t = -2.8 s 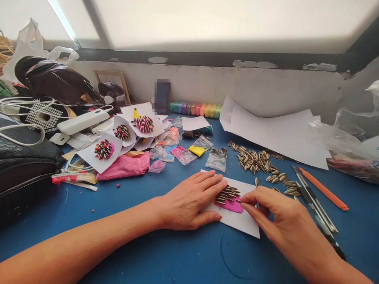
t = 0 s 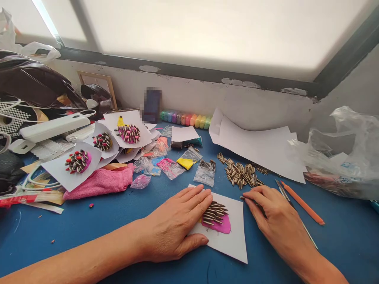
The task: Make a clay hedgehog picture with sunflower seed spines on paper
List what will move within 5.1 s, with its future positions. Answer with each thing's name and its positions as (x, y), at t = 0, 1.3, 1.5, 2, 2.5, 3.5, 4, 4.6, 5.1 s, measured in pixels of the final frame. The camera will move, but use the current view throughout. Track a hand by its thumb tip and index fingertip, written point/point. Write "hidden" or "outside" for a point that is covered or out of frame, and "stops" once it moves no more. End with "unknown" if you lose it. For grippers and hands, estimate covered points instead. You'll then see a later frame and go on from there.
right hand: (248, 197)/(242, 196) (276, 188)/(269, 187) (269, 191)/(263, 192) (265, 194)/(258, 192) (267, 194)/(262, 194) (278, 197)/(274, 199) (268, 193)/(265, 198) (241, 218)/(242, 227) (241, 213)/(234, 215)

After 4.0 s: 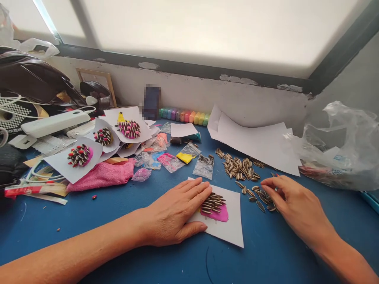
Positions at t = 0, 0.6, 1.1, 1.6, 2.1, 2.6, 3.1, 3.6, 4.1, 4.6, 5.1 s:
striped sunflower seed: hidden (237, 206) (232, 203) (234, 202) (225, 204) (222, 202) (221, 204) hidden hidden hidden hidden
striped sunflower seed: hidden hidden hidden hidden hidden hidden hidden hidden (248, 190) (252, 189) (230, 203)
right hand: (264, 183)/(261, 189) (238, 206)/(239, 215) (238, 202)/(231, 204) (240, 200)/(235, 208) (230, 205)/(229, 207) (230, 201)/(227, 207) (228, 207)/(225, 211) (242, 197)/(239, 200) (252, 190)/(249, 193) (253, 189)/(253, 196) (233, 201)/(233, 208)

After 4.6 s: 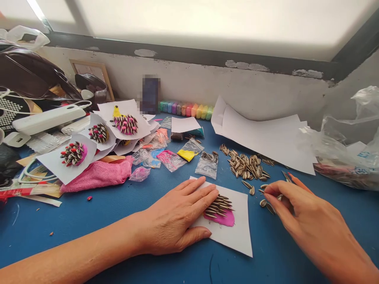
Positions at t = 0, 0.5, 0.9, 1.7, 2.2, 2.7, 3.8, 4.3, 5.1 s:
striped sunflower seed: (262, 191) (236, 207) (233, 206) (231, 205) (230, 205) (234, 207) (231, 206) (232, 212) (229, 213)
right hand: (264, 192)/(263, 199) (241, 205)/(241, 213) (240, 206)/(236, 212) (237, 206)/(233, 213) (237, 204)/(232, 213) (241, 204)/(238, 207) (237, 205)/(234, 213) (239, 211)/(239, 220) (241, 211)/(238, 221)

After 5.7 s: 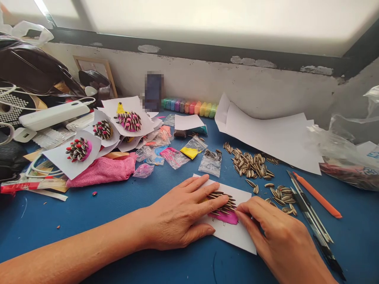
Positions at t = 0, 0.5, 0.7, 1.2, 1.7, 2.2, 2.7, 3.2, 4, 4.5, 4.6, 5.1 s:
pile of sunflower seeds: (250, 165) (250, 165) (250, 165) (250, 165) (250, 165) (244, 163) hidden hidden (249, 167) (246, 166) (245, 165) (254, 177)
right hand: (239, 212)/(238, 216) (240, 211)/(239, 216) (251, 209)/(245, 214) (254, 207)/(247, 212) (266, 190)/(264, 199) (241, 176)/(243, 161) (225, 163)/(226, 152) unknown

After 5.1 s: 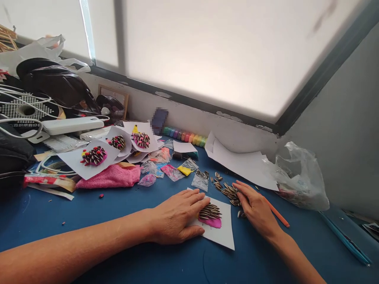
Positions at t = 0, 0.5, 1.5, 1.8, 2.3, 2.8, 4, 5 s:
right hand: (230, 194)/(230, 185) (228, 196)/(227, 186) (239, 199)/(231, 192) (241, 210)/(239, 211) (241, 204)/(240, 212) (240, 210)/(234, 212) (246, 204)/(242, 201) (235, 199)/(230, 198)

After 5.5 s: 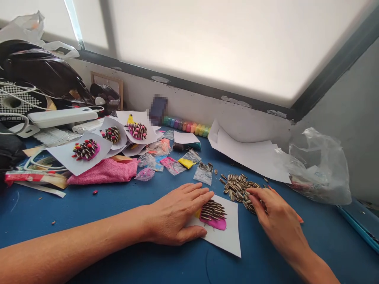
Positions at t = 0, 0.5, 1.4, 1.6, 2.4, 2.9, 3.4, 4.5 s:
striped sunflower seed: (247, 192) (245, 204) (240, 204) (236, 208) (227, 217) (225, 217) stops
right hand: (251, 195)/(247, 196) (247, 203)/(244, 206) (244, 208)/(238, 204) (240, 212)/(235, 210) (234, 222)/(227, 220) (233, 221)/(226, 224) (231, 222)/(226, 225) (274, 198)/(269, 192)

